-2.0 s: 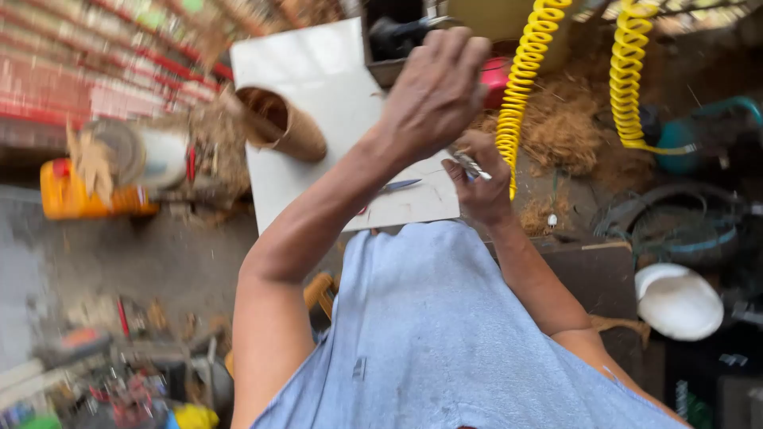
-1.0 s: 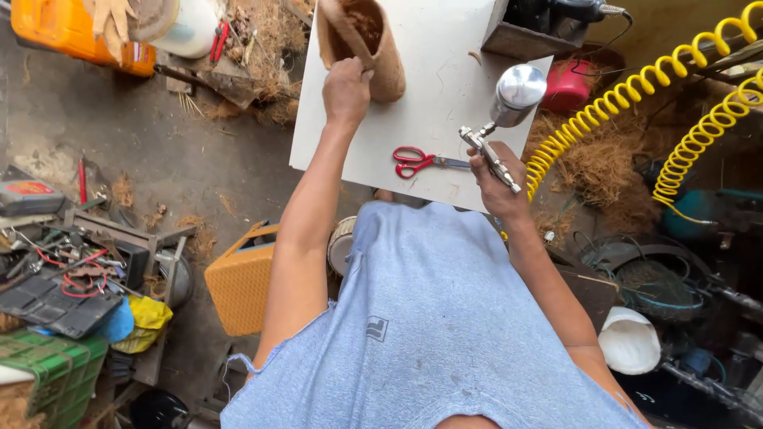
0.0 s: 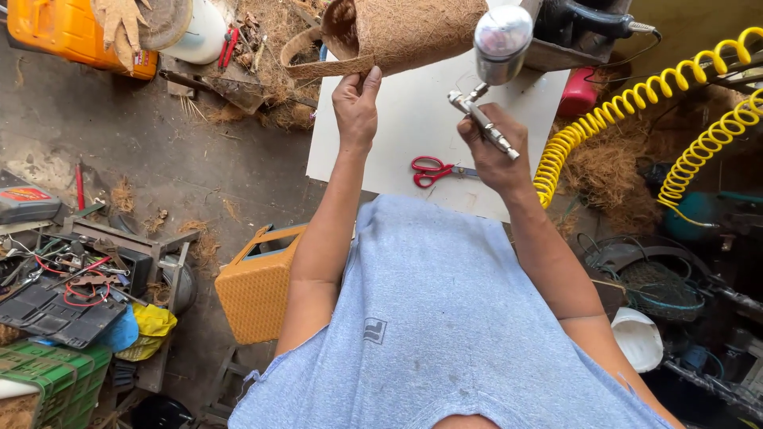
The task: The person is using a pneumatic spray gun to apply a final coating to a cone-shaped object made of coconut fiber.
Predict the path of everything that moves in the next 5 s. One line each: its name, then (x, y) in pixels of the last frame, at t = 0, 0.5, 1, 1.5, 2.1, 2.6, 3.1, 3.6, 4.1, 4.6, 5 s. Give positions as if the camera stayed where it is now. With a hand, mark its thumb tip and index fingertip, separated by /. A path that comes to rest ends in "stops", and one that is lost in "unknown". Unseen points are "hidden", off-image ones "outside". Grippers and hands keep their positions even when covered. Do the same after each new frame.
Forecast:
coconut fiber basket with handle: (393, 30) (387, 40) (387, 51) (395, 61) (400, 65) (391, 72) (394, 86) (391, 92) (393, 90) (390, 90) (393, 99)
silver pneumatic spray gun: (482, 101) (502, 84) (477, 97) (506, 88) (519, 87) (478, 114) (490, 102) (513, 87) (497, 100) (484, 95) (507, 83)
left hand: (377, 69)/(382, 77) (368, 91)/(368, 74) (357, 109)/(359, 91) (346, 120)/(350, 105) (344, 120)/(349, 106) (342, 125)/(347, 110) (328, 133)/(335, 119) (311, 135)/(316, 125) (320, 131)/(327, 122) (325, 134)/(333, 120) (314, 139)/(318, 127)
right hand: (461, 121)/(465, 122) (481, 102)/(497, 120) (457, 117)/(474, 132) (484, 104)/(506, 124) (499, 101)/(512, 117) (466, 135)/(485, 147) (480, 121)/(501, 135) (503, 100)/(514, 118) (488, 117)/(500, 127) (473, 111)/(489, 124) (493, 94)/(507, 113)

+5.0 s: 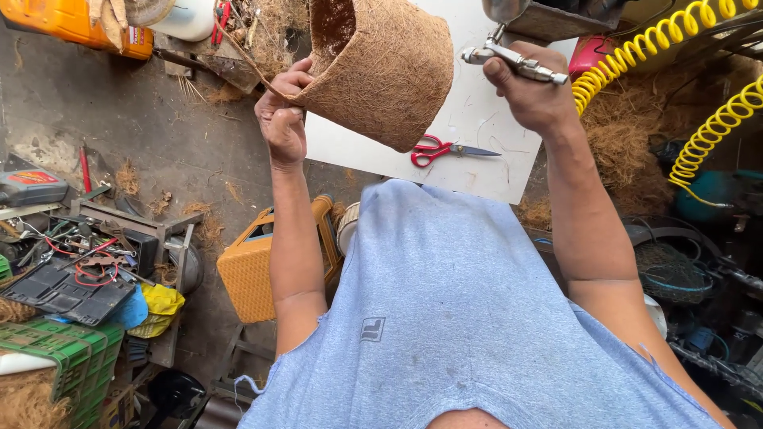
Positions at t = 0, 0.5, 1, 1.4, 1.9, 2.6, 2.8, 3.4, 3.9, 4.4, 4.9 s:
coconut fiber basket with handle: (379, 69) (364, 63) (342, 51) (337, 52) (338, 52) (349, 62) (340, 69) (355, 67) (358, 81) (356, 94) (363, 92)
silver pneumatic spray gun: (501, 50) (506, 60) (482, 84) (478, 83) (474, 83) (503, 65) (513, 57) (471, 92) (439, 92) (392, 106) (402, 103)
left hand: (298, 114)/(301, 101) (290, 105)/(295, 78) (286, 102)/(290, 86) (280, 106)/(287, 91) (281, 107)/(289, 88) (283, 120)/(289, 119) (266, 106)/(279, 84) (367, 110)/(358, 107) (377, 119)/(311, 99) (376, 128)/(318, 102) (350, 126)/(318, 99)
right hand: (484, 62)/(501, 83) (493, 76)/(502, 93) (470, 104)/(475, 116) (467, 103)/(479, 115) (462, 105)/(484, 120) (486, 77)/(500, 97) (501, 70)/(492, 84) (458, 111)/(458, 119) (427, 111)/(434, 121) (382, 124)/(413, 134) (393, 117)/(406, 131)

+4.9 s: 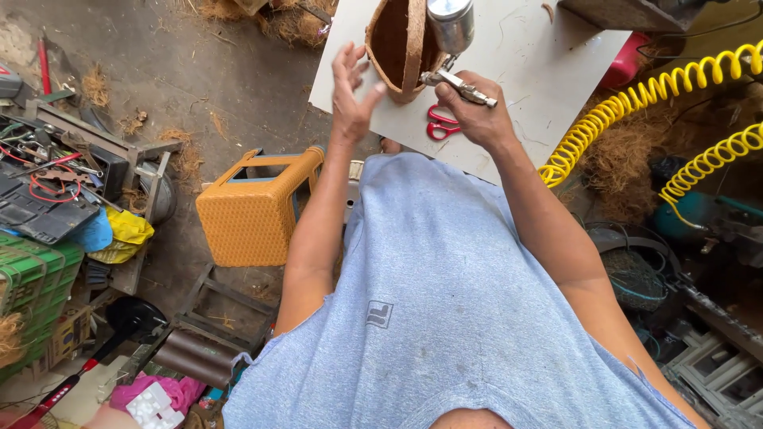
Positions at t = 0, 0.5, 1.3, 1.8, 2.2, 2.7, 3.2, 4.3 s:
coconut fiber basket with handle: (403, 45) (396, 39) (431, 23) (432, 26) (442, 38) (438, 38) (443, 36) (454, 48)
silver pneumatic spray gun: (448, 69) (473, 72) (499, 71) (485, 67) (466, 75) (484, 80) (505, 74) (503, 68)
left hand: (382, 83)/(350, 43) outside (383, 28)/outside (391, 28)/outside (392, 38)/(389, 3) (389, 44)/(386, 8) (390, 47)/(383, 9) (404, 35)/(404, 5)
right hand: (435, 83)/(443, 101) (464, 90)/(462, 102) (478, 81)/(483, 92) (460, 83)/(482, 99) (447, 99)/(477, 111) (458, 96)/(481, 106) (477, 83)/(506, 100) (476, 80)/(492, 86)

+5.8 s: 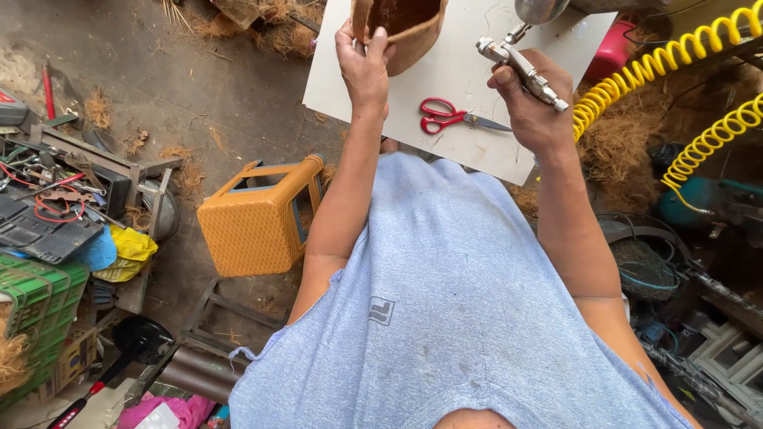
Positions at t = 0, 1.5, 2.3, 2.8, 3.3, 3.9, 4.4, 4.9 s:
coconut fiber basket with handle: (399, 31) (405, 17) (411, 3) (408, 10) (409, 11) (408, 22) (408, 19) (392, 22)
silver pneumatic spray gun: (515, 54) (468, 25) (483, 25) (479, 20) (510, 0) (477, 16) (469, 17) (476, 34)
left hand: (380, 32)/(365, 24) (407, 49)/(397, 16) (413, 11)/outside (416, 34)/(417, 27) (409, 30)/(411, 20) (389, 13)/outside (411, 8)/(396, 14) outside
right hand: (498, 69)/(492, 83) (444, 28)/(470, 50) (459, 29)/(465, 36) (451, 22)/(455, 33) outside/(474, 12) outside/(463, 29) (436, 4)/(459, 29) (454, 34)/(456, 44)

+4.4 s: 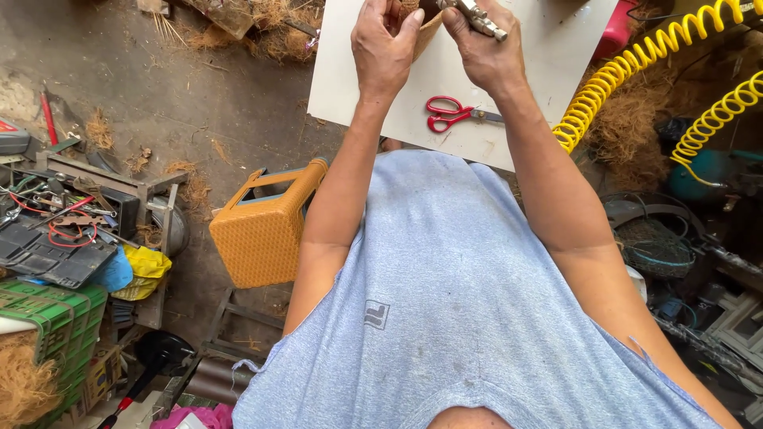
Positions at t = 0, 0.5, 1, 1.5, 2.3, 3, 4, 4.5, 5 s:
coconut fiber basket with handle: (415, 24) (394, 25) (374, 21) (360, 33) (354, 23) (355, 14) (350, 14) (359, 4) (365, 6)
silver pneumatic spray gun: (477, 17) (486, 34) (446, 40) (432, 51) (436, 41) (443, 32) outside (455, 23) (472, 27)
left hand: (417, 12)/(402, 20) outside (334, 18)/(328, 9) (337, 72)/(324, 41) (332, 55)/(311, 20) (322, 45)/(302, 9) (306, 50)/(294, 17) (320, 32)/outside (316, 14)/outside
right hand: (443, 7)/(467, 29) (463, 37)/(464, 45) (426, 48)/(441, 64) (415, 69)/(429, 82) (415, 56)/(439, 70) (424, 53)/(450, 67) outside/(506, 27) (434, 40)/(454, 55) (449, 43)/(459, 62)

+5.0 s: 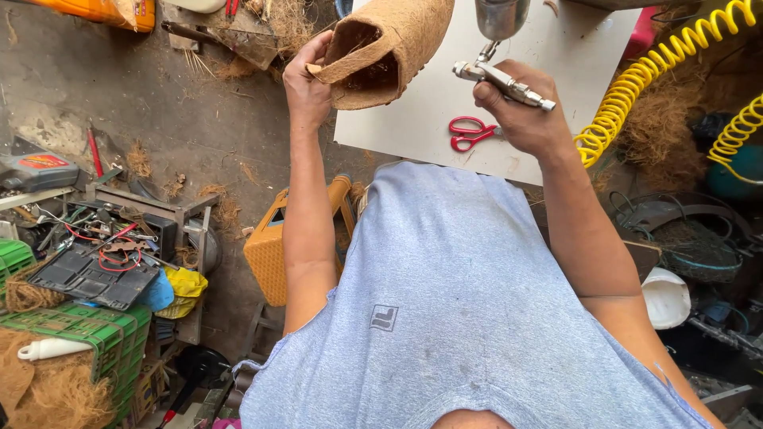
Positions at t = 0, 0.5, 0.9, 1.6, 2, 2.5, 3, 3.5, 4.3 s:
coconut fiber basket with handle: (387, 48) (382, 48) (376, 50) (382, 46) (373, 50) (378, 47) (367, 33) (352, 37) (353, 32)
silver pneumatic spray gun: (494, 67) (483, 69) (454, 70) (506, 39) (498, 55) (490, 66) (455, 78) (437, 77) (511, 28)
left hand: (342, 59)/(333, 32) (328, 46)/(338, 20) (338, 50)/(361, 33) (337, 52)/(340, 38) (325, 51)/(328, 35) (320, 74)/(310, 44) (368, 62)/(368, 51) (375, 60)/(373, 56) (333, 79)/(347, 75)
right hand: (472, 84)/(482, 99) (464, 86)/(479, 97) (438, 91)/(460, 103) (482, 47)/(500, 62) (482, 72)/(491, 78) (470, 84)/(483, 90) (439, 95)/(450, 104) (419, 98)/(446, 109) (488, 33)/(499, 46)

